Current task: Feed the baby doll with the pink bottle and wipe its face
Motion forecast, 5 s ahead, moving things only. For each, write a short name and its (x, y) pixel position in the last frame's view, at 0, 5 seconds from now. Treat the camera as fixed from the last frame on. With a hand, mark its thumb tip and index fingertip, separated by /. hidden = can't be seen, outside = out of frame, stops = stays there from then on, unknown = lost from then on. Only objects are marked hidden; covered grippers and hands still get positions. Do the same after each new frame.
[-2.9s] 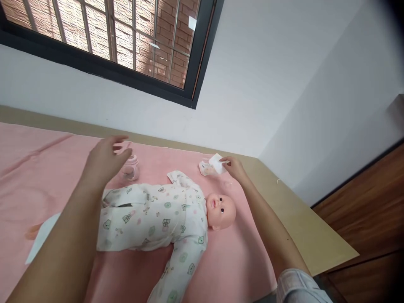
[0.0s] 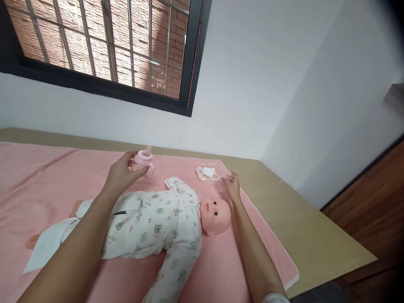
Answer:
pink baby bottle: (142, 162) (229, 184)
right hand: (223, 178)/(230, 171) (229, 178)/(238, 168)

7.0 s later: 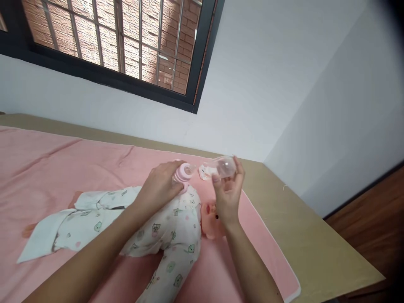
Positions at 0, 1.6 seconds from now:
pink baby bottle: (181, 175) (119, 171)
clear bottle cap: (226, 167) (223, 189)
left hand: (178, 181)/(185, 165) (131, 174)/(113, 160)
right hand: (216, 175)/(234, 156) (227, 185)/(231, 183)

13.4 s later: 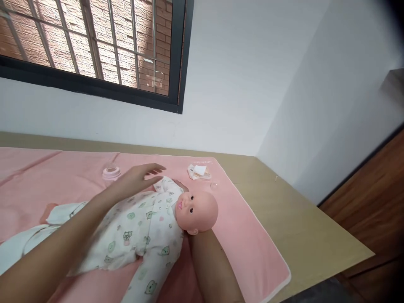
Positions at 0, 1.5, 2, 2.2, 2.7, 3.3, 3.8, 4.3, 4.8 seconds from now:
white wipe: (200, 170) (200, 170) (202, 167) (209, 164) (222, 170) (200, 203) (189, 207) (174, 198) (177, 213)
left hand: (164, 176)/(165, 170) (210, 194)/(207, 199) unknown

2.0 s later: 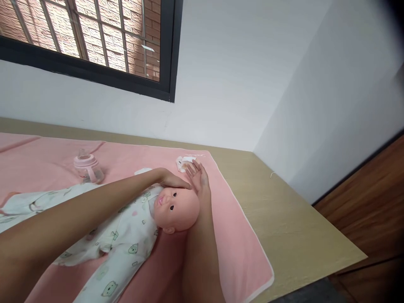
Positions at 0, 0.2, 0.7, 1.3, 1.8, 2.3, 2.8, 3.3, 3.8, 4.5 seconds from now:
white wipe: (189, 160) (195, 156) (206, 162) (167, 199) (150, 203) (131, 193) (142, 209) (156, 206) (157, 207) (156, 202)
right hand: (200, 163)/(194, 161) (209, 160)/(202, 158) (218, 157)/(214, 161) (175, 191)/(173, 187) (154, 192)/(154, 184) (134, 190)/(135, 166) (188, 166)/(189, 164) (188, 181)/(188, 181) (185, 184)/(185, 183) (183, 184)/(184, 184)

